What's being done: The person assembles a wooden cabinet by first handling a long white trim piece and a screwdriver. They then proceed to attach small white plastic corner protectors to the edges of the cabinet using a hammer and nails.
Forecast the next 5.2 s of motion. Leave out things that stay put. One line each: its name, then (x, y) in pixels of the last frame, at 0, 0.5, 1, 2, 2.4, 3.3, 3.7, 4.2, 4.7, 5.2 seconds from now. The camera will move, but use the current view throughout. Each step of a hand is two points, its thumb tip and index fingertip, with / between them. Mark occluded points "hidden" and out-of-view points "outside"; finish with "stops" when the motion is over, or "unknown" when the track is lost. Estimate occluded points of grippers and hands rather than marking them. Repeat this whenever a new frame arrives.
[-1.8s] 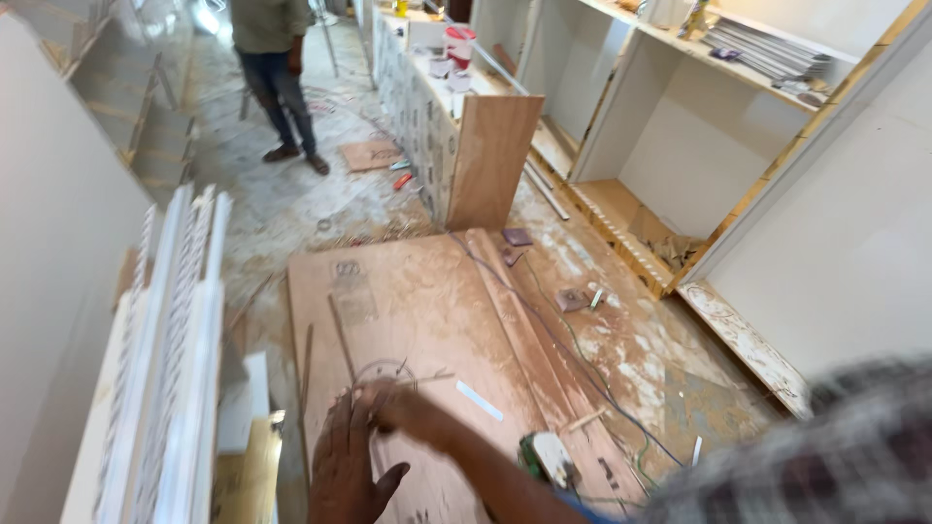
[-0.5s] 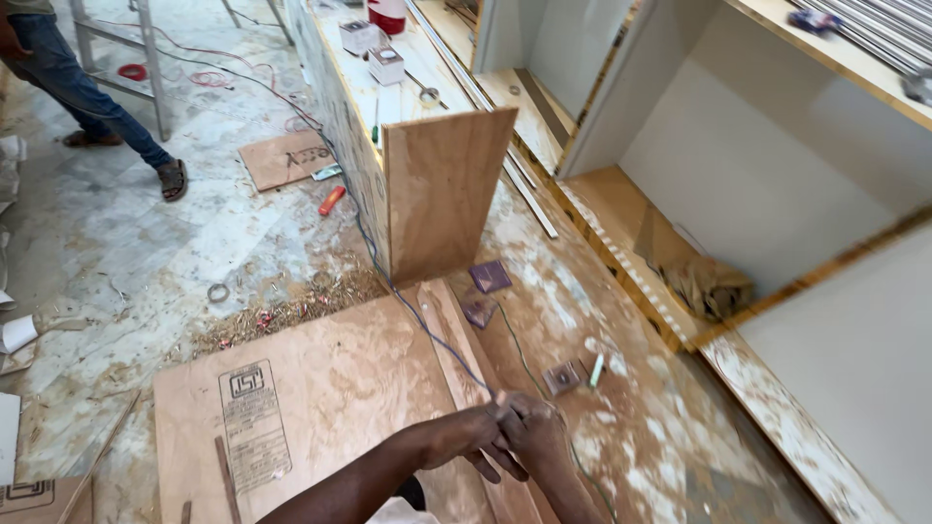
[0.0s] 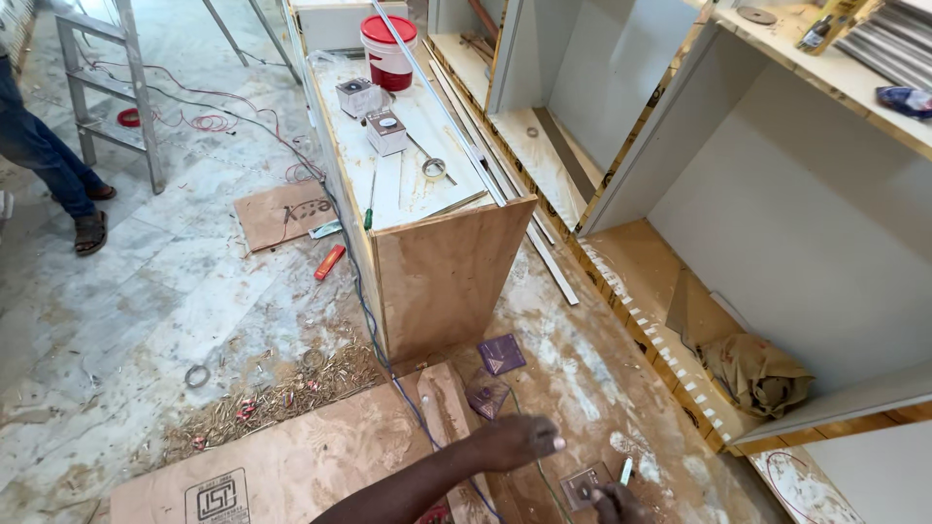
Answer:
green-handled screwdriver: (370, 202) (370, 202) (370, 202) (370, 202) (370, 202) (374, 257) (377, 259) (346, 146) (522, 20) outside
long silvery-white trim strip: (422, 76) (422, 76) (422, 76) (498, 10) (465, 27) (434, 14) stops
left hand: (556, 447)/(546, 441) (518, 318)/(514, 314) (473, 215)/(465, 238) (461, 246)/(431, 248) (468, 274)/(450, 295) (368, 253)/(366, 258) (372, 242)/(370, 242) (356, 151)/(348, 152) outside outside
right hand: (589, 472)/(594, 482) (584, 363)/(586, 355) (655, 281)/(648, 274) (507, 172)/(500, 168) (494, 186)/(484, 180) (533, 189)/(527, 192) (529, 189)/(523, 190) (522, 151)/(519, 155) (541, 56)/(528, 63) (574, 3)/(555, 18)

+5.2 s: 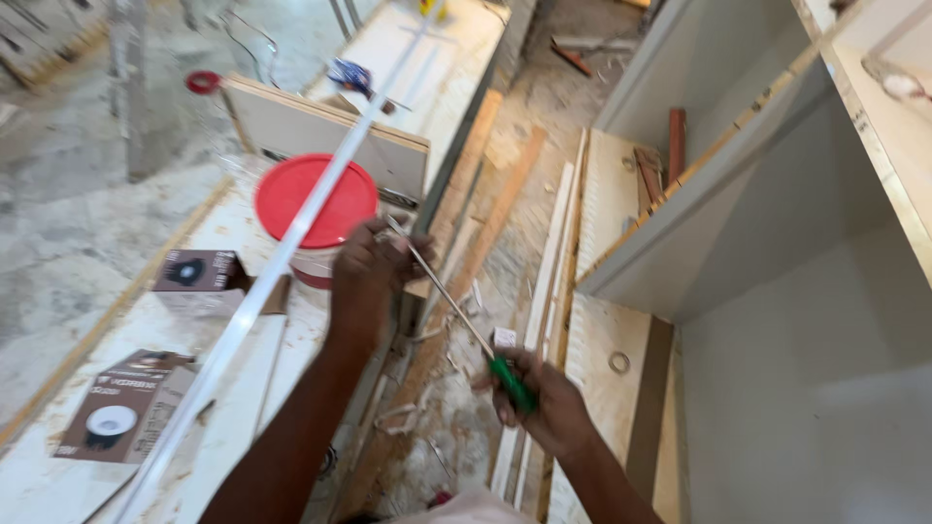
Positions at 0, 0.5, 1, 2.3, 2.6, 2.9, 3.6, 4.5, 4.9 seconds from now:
green-handled screwdriver: (460, 316) (345, 276) outside hidden hidden hidden (13, 479) (332, 420) (380, 430)
left hand: (398, 237)/(399, 223) (233, 242)/(249, 237) outside unknown
right hand: (544, 351)/(495, 352) (456, 308)/(434, 291) (229, 348)/(203, 334) outside outside outside (178, 487)/(184, 465) (350, 470)/(375, 436) (388, 475)/(404, 442)

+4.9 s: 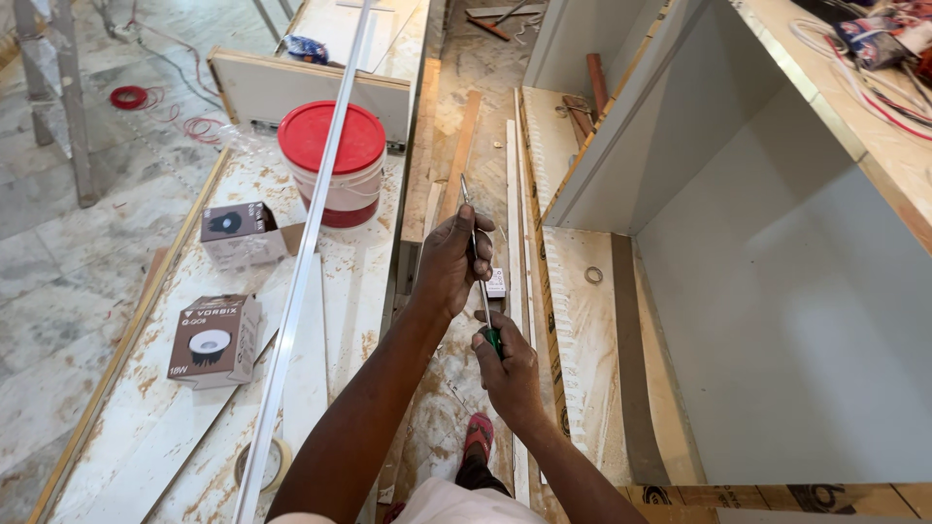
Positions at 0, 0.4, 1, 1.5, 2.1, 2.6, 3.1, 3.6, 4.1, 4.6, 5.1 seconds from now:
green-handled screwdriver: (481, 277) (574, 243) (759, 118) (730, 30) (644, 30) outside (443, 30) hidden hidden hidden hidden
left hand: (462, 208)/(485, 229) (496, 203)/(507, 196) (575, 150)/(586, 167) (609, 138)/(617, 151) (564, 110)/(573, 122) (512, 71)/(516, 80) (431, 86)/(408, 93) (430, 33)/(414, 32) outside outside outside
right hand: (477, 339)/(479, 315) (512, 311)/(516, 292) (607, 255)/(611, 240) (618, 176)/(609, 188) (605, 162)/(595, 171) (541, 98)/(537, 99) (546, 53)/(543, 60) (535, 6)/(534, 12) outside outside outside

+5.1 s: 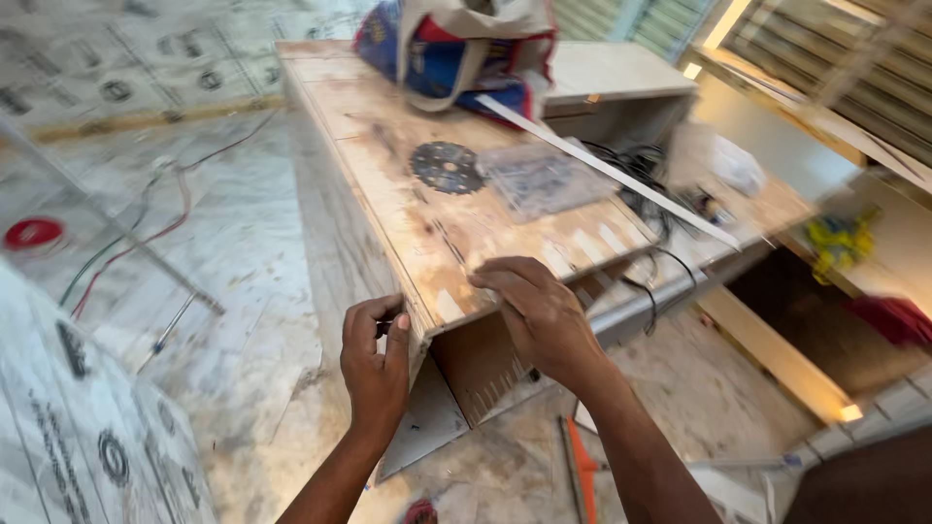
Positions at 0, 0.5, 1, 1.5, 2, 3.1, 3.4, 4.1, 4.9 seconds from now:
small piece of white tape: (447, 304) (447, 304) (447, 304) (447, 304) (460, 328) (499, 366) (484, 371) (460, 331) hidden
left hand: (402, 311)/(397, 298) (400, 315)/(395, 306) (418, 316)/(405, 300) (440, 317)/(420, 290) (429, 319)/(419, 289) (501, 378)/(499, 376) (489, 376)/(484, 377) (485, 330)/(464, 325) (445, 358)/(447, 313)
right hand: (503, 298)/(479, 280) (461, 273)/(450, 278) (456, 278)/(448, 278) (443, 278)/(452, 268) (468, 342)/(476, 346) (530, 311)/(529, 305) (491, 265)/(483, 261) (452, 244)/(444, 230) (446, 238)/(439, 225)

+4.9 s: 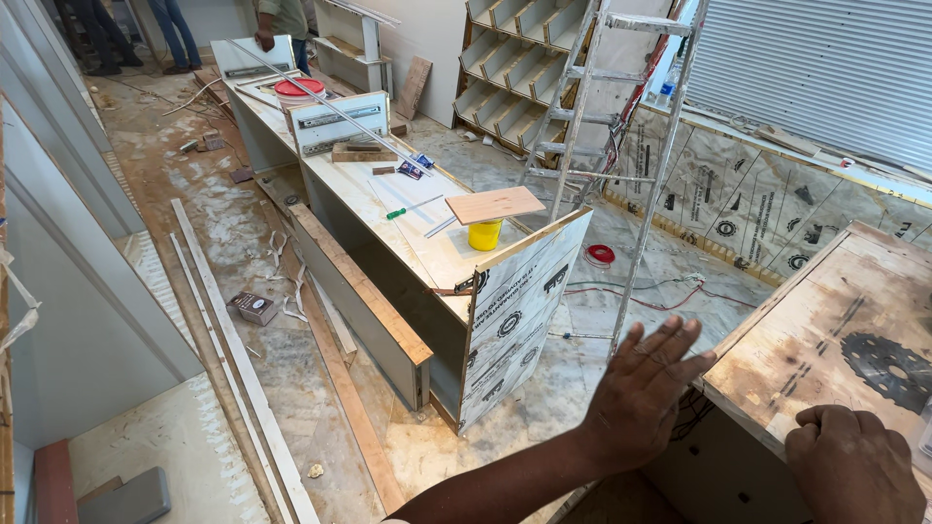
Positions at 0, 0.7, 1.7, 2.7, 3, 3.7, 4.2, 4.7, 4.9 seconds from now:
small piece of white tape: (781, 426) (781, 426) hidden (772, 460) (752, 471) (731, 479) (618, 505) (598, 479) (589, 475)
left hand: (671, 389)/(707, 356) (547, 273)/(566, 229) (658, 381)/(675, 378) (669, 462)/(690, 465) (656, 466)/(680, 468) (646, 460)/(664, 451) (620, 508)/(626, 493) (595, 482)/(615, 462) (588, 463)/(596, 462)
right hand: (809, 431)/(818, 420) (801, 429)/(808, 414) (784, 438)/(804, 422) (765, 482)/(772, 480) (738, 507)/(745, 502) outside/(707, 512) (623, 520)/outside (616, 460)/(615, 451) (626, 455)/(634, 431)

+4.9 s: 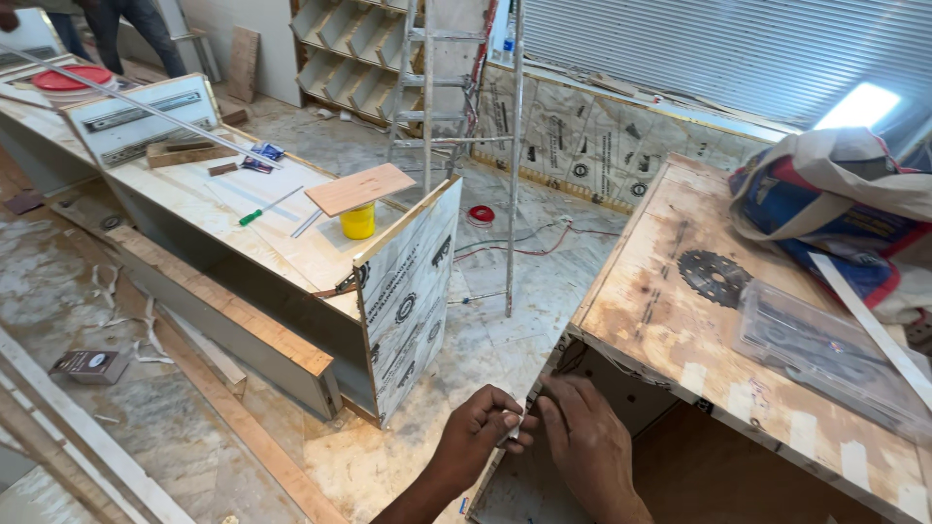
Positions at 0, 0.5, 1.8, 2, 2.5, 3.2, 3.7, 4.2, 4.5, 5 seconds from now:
left hand: (513, 415)/(519, 411) (520, 408)/(508, 380) (620, 419)/(644, 405) (639, 382)/(665, 363) (645, 314)/(663, 291) (653, 325)/(672, 314) (669, 333)/(680, 318) (675, 341)/(678, 327) (688, 348)/(681, 340) (679, 353)/(684, 344)
right hand: (542, 400)/(546, 377) (505, 427)/(519, 379) (716, 384)/(712, 374) (715, 381)/(712, 372) (663, 373)/(672, 317) (705, 328)/(703, 300) (729, 385)/(718, 381) (709, 383)/(717, 383) (721, 379)/(728, 382) (720, 379)/(718, 376)

